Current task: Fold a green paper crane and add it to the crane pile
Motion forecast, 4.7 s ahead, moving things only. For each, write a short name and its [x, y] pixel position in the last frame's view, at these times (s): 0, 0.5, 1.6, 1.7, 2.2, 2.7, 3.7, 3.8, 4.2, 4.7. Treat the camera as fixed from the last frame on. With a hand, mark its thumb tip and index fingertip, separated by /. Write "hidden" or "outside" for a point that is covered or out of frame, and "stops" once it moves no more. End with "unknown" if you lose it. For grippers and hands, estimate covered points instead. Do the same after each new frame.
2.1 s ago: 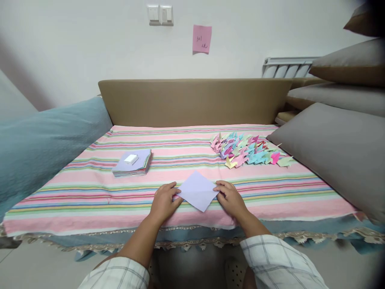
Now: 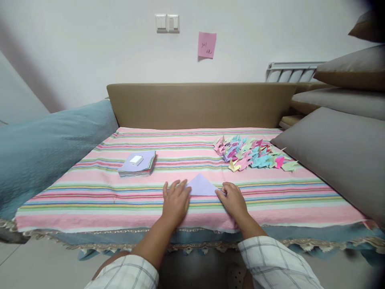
left hand: [189, 197]/[192, 191] [207, 217]/[205, 196] [208, 216]/[204, 196] [208, 216]/[204, 196] [208, 216]/[204, 196] [205, 217]/[203, 196] [186, 203]/[183, 196] [184, 200]/[181, 196] [184, 197]/[182, 190] [184, 195]/[183, 191]
right hand: [218, 190]/[222, 195] [219, 190]/[222, 194] [224, 197]/[215, 195] [227, 197]/[218, 196] [225, 196]/[218, 193] [214, 200]/[206, 195] stops

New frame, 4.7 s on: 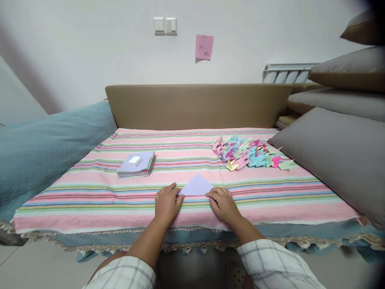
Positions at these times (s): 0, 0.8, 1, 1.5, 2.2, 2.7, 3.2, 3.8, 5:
lavender origami paper sheet: [198, 187] [198, 187] [199, 187] [200, 195] [200, 196] [200, 190] [197, 196] [197, 194] [196, 187]
left hand: [182, 195]/[182, 191] [182, 196]/[182, 190] [182, 196]/[183, 191] [181, 198]/[186, 192] [192, 204]/[194, 195] [189, 201]/[192, 201] [178, 199]/[183, 199] [177, 198]/[181, 197] [179, 194]/[174, 198]
right hand: [212, 199]/[205, 196] [214, 194]/[214, 186] [215, 195]/[213, 189] [219, 196]/[213, 196] [217, 196]/[212, 195] [210, 203]/[204, 200] [214, 204]/[207, 195] [217, 199]/[211, 195] [215, 192]/[216, 194]

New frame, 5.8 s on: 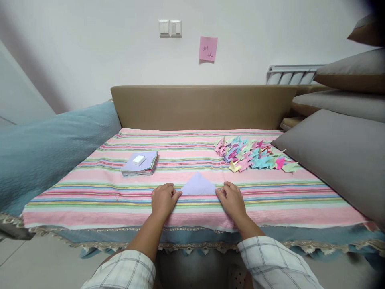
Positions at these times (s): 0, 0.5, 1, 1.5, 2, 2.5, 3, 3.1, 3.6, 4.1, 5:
left hand: [180, 192]/[175, 197] [179, 192]/[175, 192] [204, 215]/[206, 199] stops
right hand: [217, 190]/[221, 195] [217, 190]/[221, 194] [217, 191]/[221, 194] [218, 191]/[217, 187] [209, 202]/[201, 193] [218, 195]/[211, 194] [227, 191]/[222, 190] [229, 190]/[224, 189] [211, 201]/[203, 196] stops

